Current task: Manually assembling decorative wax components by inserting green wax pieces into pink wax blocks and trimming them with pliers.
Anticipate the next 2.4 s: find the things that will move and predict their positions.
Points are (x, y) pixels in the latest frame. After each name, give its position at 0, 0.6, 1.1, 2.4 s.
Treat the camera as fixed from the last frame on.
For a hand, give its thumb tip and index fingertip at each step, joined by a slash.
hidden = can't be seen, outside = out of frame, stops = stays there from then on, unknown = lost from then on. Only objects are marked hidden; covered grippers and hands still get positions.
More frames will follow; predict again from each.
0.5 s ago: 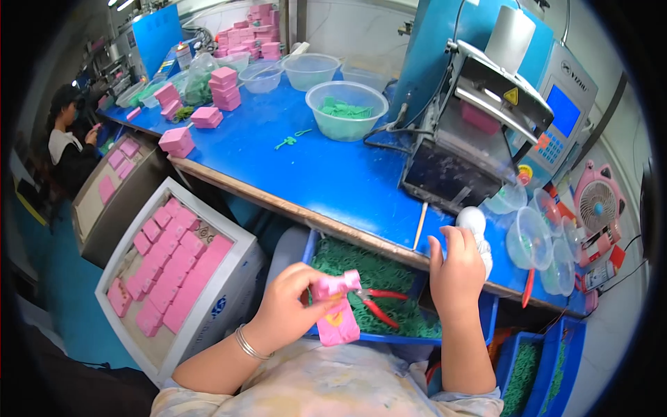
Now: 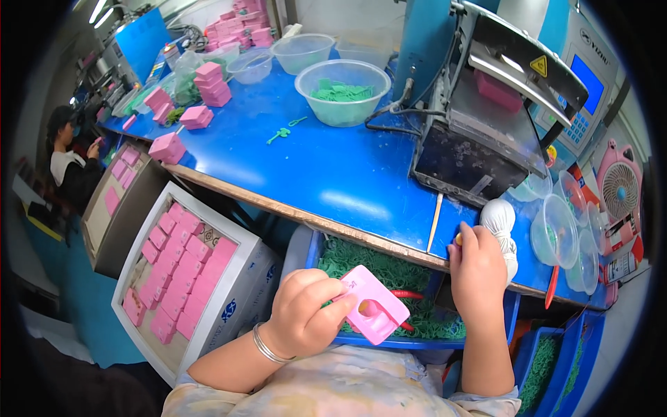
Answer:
pink rubber mold block: (372, 304) (375, 294) (374, 318) (380, 287)
small yellow and pink mold insert: (459, 240) (394, 298) hidden (378, 293)
left hand: (345, 301)/(352, 296) (350, 296)/(358, 282) (365, 308)/(384, 287) (378, 291)/(382, 267)
right hand: (462, 247)/(469, 226) (416, 305)/(410, 277) (385, 326)/(403, 304) (404, 305)/(420, 270)

